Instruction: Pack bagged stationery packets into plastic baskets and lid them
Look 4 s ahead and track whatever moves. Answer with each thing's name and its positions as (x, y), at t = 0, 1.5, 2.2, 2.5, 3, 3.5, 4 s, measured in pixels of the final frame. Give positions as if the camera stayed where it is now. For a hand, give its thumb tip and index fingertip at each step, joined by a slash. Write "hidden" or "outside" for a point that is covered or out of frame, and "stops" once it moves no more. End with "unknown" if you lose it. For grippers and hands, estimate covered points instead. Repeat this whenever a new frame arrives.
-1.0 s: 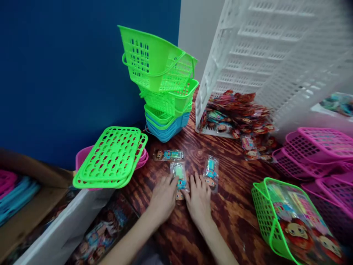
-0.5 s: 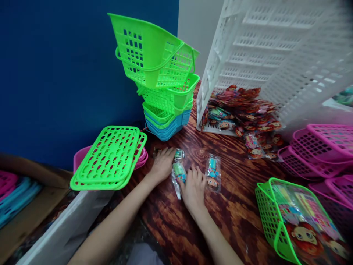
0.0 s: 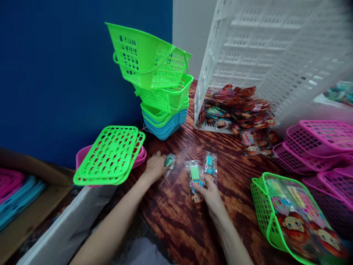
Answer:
bagged green stationery packet with cartoon doll: (195, 182) (197, 181) (185, 192) (186, 207) (195, 234) (195, 236) (196, 228)
bagged blue stationery packet with cartoon doll: (210, 168) (210, 168) (197, 190) (190, 203) (197, 217) hidden hidden
right hand: (193, 183)/(194, 178) (199, 185)/(199, 180) (200, 199)/(188, 181) (200, 219)/(197, 192) (209, 234)/(199, 205) (202, 244)/(199, 216) (216, 252)/(205, 218)

